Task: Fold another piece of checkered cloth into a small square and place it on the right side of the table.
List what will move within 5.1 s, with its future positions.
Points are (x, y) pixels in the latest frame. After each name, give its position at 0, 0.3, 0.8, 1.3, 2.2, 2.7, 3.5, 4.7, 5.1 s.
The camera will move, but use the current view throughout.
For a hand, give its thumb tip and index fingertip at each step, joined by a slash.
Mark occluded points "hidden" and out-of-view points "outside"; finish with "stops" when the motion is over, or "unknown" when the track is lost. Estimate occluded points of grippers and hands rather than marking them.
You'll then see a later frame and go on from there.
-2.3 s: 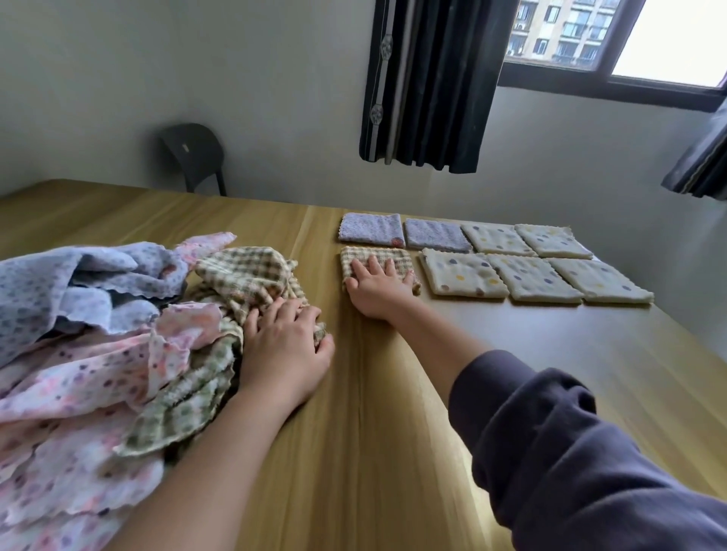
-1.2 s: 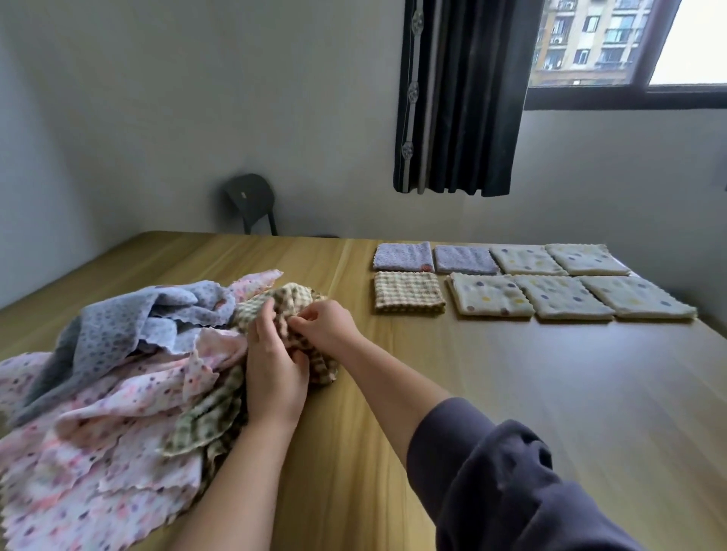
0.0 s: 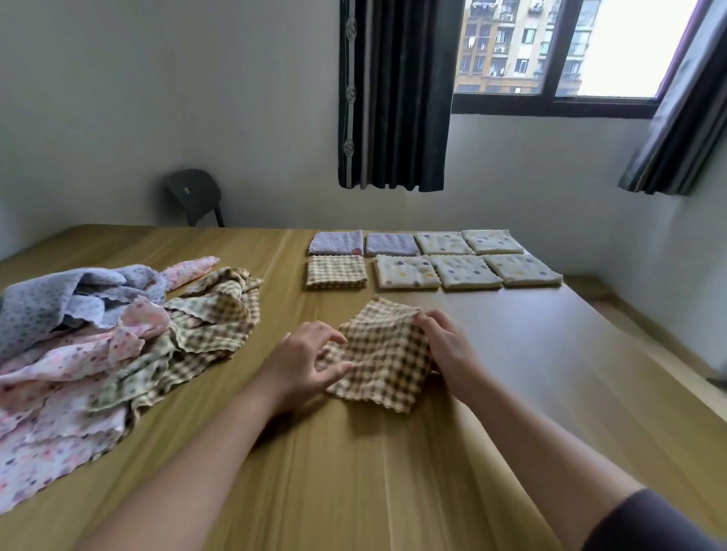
beige checkered cloth: (381, 354) (391, 360) (363, 348) (360, 373) (380, 376) (377, 349) (374, 339) (370, 347) (368, 347)
left hand: (351, 363)/(343, 348) (350, 352)/(345, 355) (324, 361)/(343, 344) (291, 305)/(296, 306) (347, 359)/(335, 347) (363, 369)/(353, 373) (328, 340)/(322, 343) (298, 315)/(297, 325) (296, 309)/(294, 314)
right hand: (415, 315)/(408, 323) (436, 324)/(437, 313) (407, 346)/(394, 344) (424, 339)/(412, 338) (430, 336)/(431, 351) (376, 406)/(376, 350) (394, 381)/(403, 335) (437, 320)/(434, 328) (431, 318)/(432, 325)

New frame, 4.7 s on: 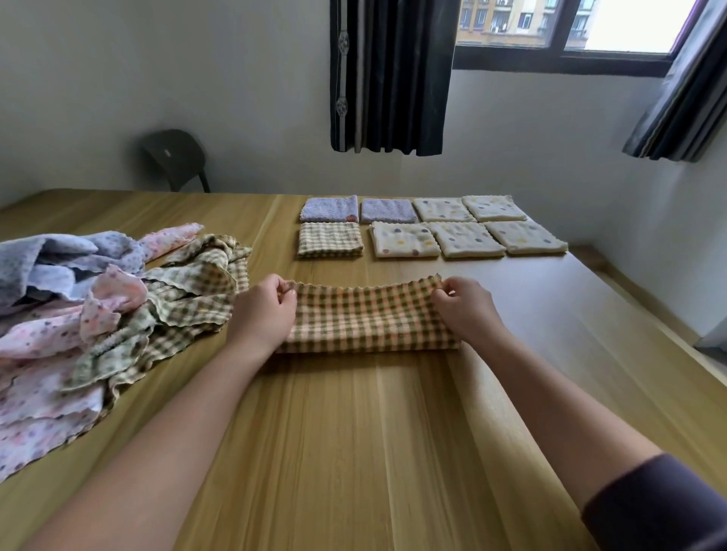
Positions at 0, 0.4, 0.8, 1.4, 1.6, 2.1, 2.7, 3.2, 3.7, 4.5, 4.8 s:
beige checkered cloth: (366, 318) (363, 318) (363, 319) (362, 316) (367, 321) (373, 343) (382, 332) (374, 334) (383, 318) (388, 324) (389, 324)
left hand: (288, 285)/(287, 296) (286, 279)/(284, 283) (289, 281)/(281, 273) (362, 330)/(353, 290) (355, 315)/(326, 285) (353, 363)/(343, 351) (353, 394)/(354, 347) (344, 348)/(345, 347) (347, 288)/(338, 301) (380, 315)/(371, 288) (384, 320)/(370, 285)
right hand: (437, 289)/(433, 298) (430, 287)/(431, 295) (431, 284)/(435, 285) (376, 318)/(377, 291) (401, 310)/(405, 284) (410, 320)/(392, 309) (394, 358)/(375, 347) (389, 365)/(374, 357) (421, 295)/(414, 315) (411, 299)/(417, 303) (415, 297)/(424, 301)

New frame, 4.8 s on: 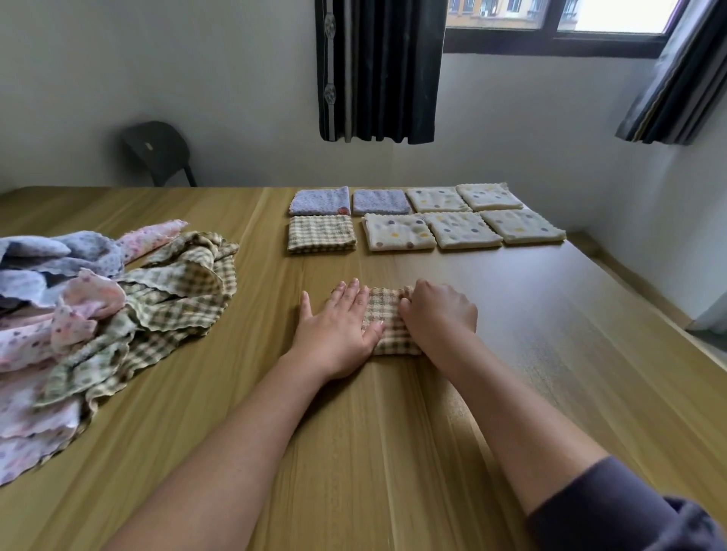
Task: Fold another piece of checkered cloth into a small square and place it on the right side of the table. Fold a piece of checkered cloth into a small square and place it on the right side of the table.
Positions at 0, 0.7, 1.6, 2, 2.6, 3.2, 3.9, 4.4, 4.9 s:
beige checkered cloth: (385, 320) (373, 318) (480, 292) (549, 273) (558, 265) (564, 267) stops
beige checkered cloth: (185, 272) (185, 272) (185, 272) (185, 272) (185, 272) (185, 272) (185, 272) (199, 248) (328, 314)
left hand: (380, 318)/(364, 281) (358, 316)/(341, 280) (382, 323)/(368, 291) (384, 327)/(371, 292) (383, 326)/(371, 291) (372, 322)/(365, 301) (185, 320)/(171, 291) (190, 316)/(163, 300) (233, 322)/(233, 310)
right hand: (411, 293)/(420, 296) (398, 323)/(390, 303) (460, 297)/(454, 276) (534, 278)/(531, 261) (544, 270)/(538, 254) (497, 286)/(488, 265) (224, 291)/(229, 271) (281, 224)/(270, 227) (420, 314)/(416, 332)

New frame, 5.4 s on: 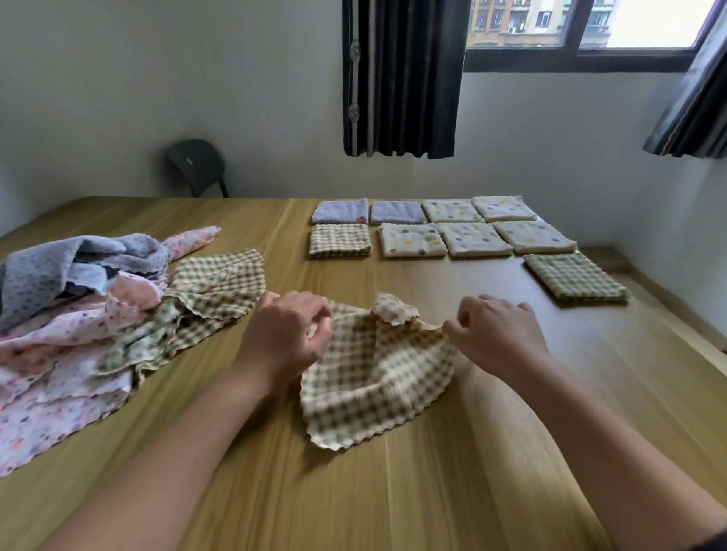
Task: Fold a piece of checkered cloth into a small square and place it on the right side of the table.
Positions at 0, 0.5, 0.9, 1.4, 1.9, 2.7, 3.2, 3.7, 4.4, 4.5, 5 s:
beige checkered cloth: (373, 366) (370, 366) (376, 372) (372, 378) (368, 365) (363, 316) (364, 309) stops
left hand: (330, 316)/(326, 321) (314, 315)/(302, 317) (312, 332)/(322, 302) (352, 369)/(358, 320) (356, 361)/(359, 336) (341, 367)/(337, 336) (293, 328)/(305, 321) (294, 311)/(297, 317) (298, 269)/(296, 283) stops
right hand: (448, 312)/(461, 325) (457, 313)/(465, 316) (432, 329)/(458, 353) (407, 318)/(409, 333) (390, 349)/(385, 321) (394, 376)/(396, 327) (458, 350)/(424, 331) (448, 325)/(445, 326) (427, 277)/(430, 287) (427, 276)/(431, 284) (427, 276)/(432, 280)

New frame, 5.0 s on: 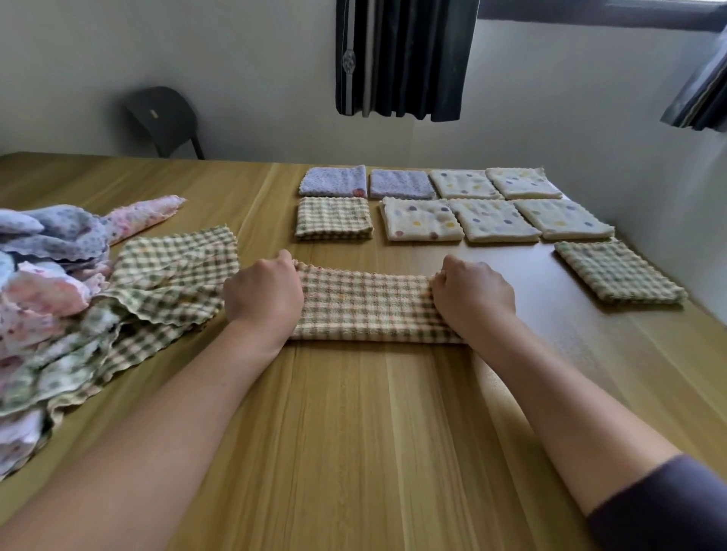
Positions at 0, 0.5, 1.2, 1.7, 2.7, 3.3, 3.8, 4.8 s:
beige checkered cloth: (368, 304) (369, 306) (370, 334) (399, 350) (377, 353) (385, 325) (381, 321) (377, 322)
left hand: (277, 261)/(278, 273) (357, 302)/(341, 260) (338, 299)/(300, 255) (363, 393)/(349, 387) (339, 365)/(348, 369) (340, 293)/(340, 310) (334, 291)/(330, 295) (345, 310)/(326, 276)
right hand: (445, 268)/(449, 272) (381, 315)/(384, 279) (423, 332)/(408, 311) (425, 403)/(391, 352) (415, 373)/(391, 353) (431, 293)/(424, 316) (435, 309)/(432, 304) (396, 322)/(394, 286)

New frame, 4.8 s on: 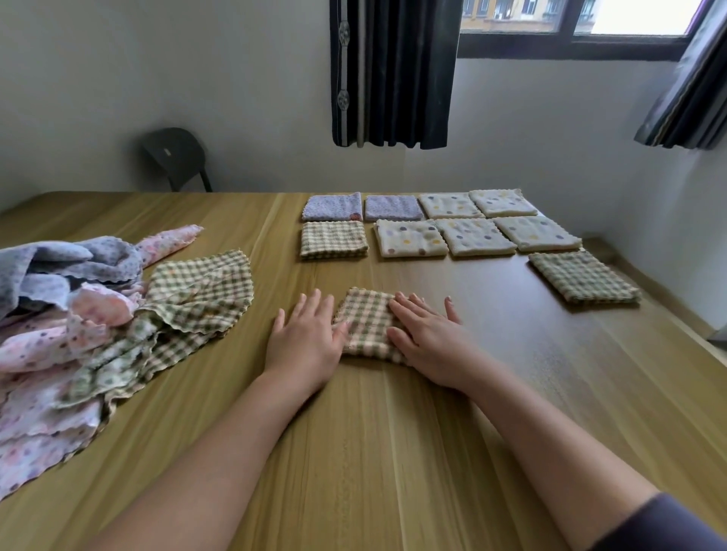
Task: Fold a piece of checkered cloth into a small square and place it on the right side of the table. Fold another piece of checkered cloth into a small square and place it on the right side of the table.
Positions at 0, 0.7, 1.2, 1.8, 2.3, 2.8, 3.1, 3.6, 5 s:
beige checkered cloth: (373, 324) (407, 314) (464, 293) (498, 276) (505, 275) stops
green-beige checkered cloth: (173, 309) (173, 309) (173, 309) (173, 309) (173, 309) (173, 309) (154, 295) (183, 300) (363, 368)
left hand: (346, 316)/(329, 288) (341, 327)/(338, 289) (341, 325)/(340, 295) (342, 326)/(340, 296) (342, 325)/(340, 298) (207, 328)/(207, 318) (185, 334)/(186, 315) (148, 344)/(164, 306) (282, 307)/(281, 318)
right hand: (389, 324)/(387, 294) (393, 326)/(385, 316) (433, 303)/(433, 282) (474, 287)/(469, 269) (480, 282)/(478, 264) (339, 317)/(327, 288) (223, 324)/(216, 293) (306, 292)/(307, 296) (445, 319)/(431, 321)

